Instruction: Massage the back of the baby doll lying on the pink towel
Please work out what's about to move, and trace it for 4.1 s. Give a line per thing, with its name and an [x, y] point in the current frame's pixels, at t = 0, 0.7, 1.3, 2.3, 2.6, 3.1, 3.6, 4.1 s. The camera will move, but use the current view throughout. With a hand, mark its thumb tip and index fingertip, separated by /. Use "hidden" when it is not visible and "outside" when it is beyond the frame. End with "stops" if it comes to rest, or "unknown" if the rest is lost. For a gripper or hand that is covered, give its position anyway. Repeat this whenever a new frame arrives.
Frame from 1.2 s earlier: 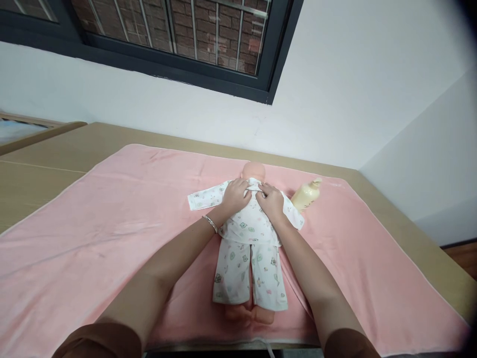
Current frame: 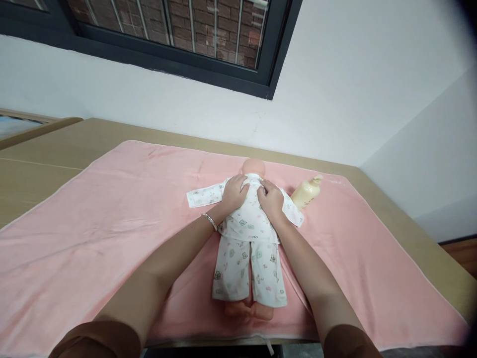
left hand: [247, 184]/[249, 179] [244, 185]/[248, 178] [244, 183]/[248, 178] [268, 174]/[270, 170] [294, 174]/[306, 178] [289, 185]/[303, 191] [250, 151]/[283, 153] [265, 185]/[271, 170]
right hand: [262, 187]/[258, 182] [258, 185]/[256, 173] [257, 185]/[255, 176] [303, 174]/[300, 160] [315, 185]/[304, 175] [313, 178]/[306, 170] [251, 202]/[265, 162] [236, 256]/[235, 205]

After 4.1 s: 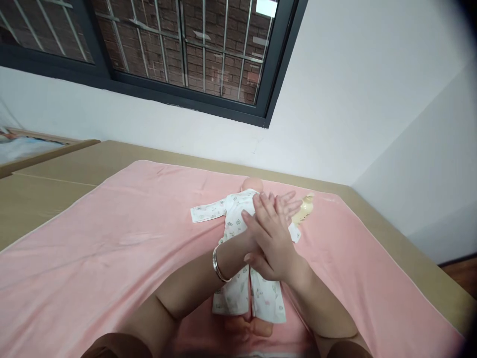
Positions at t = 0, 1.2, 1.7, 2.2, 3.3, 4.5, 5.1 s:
left hand: [263, 200]/[269, 188] [251, 180]/[276, 177] unknown
right hand: [239, 260]/[240, 214] [227, 290]/[238, 235] [269, 239]/[272, 201] [262, 206]/[266, 183] [252, 207]/[254, 197] [252, 206]/[252, 193] [256, 204]/[256, 198]

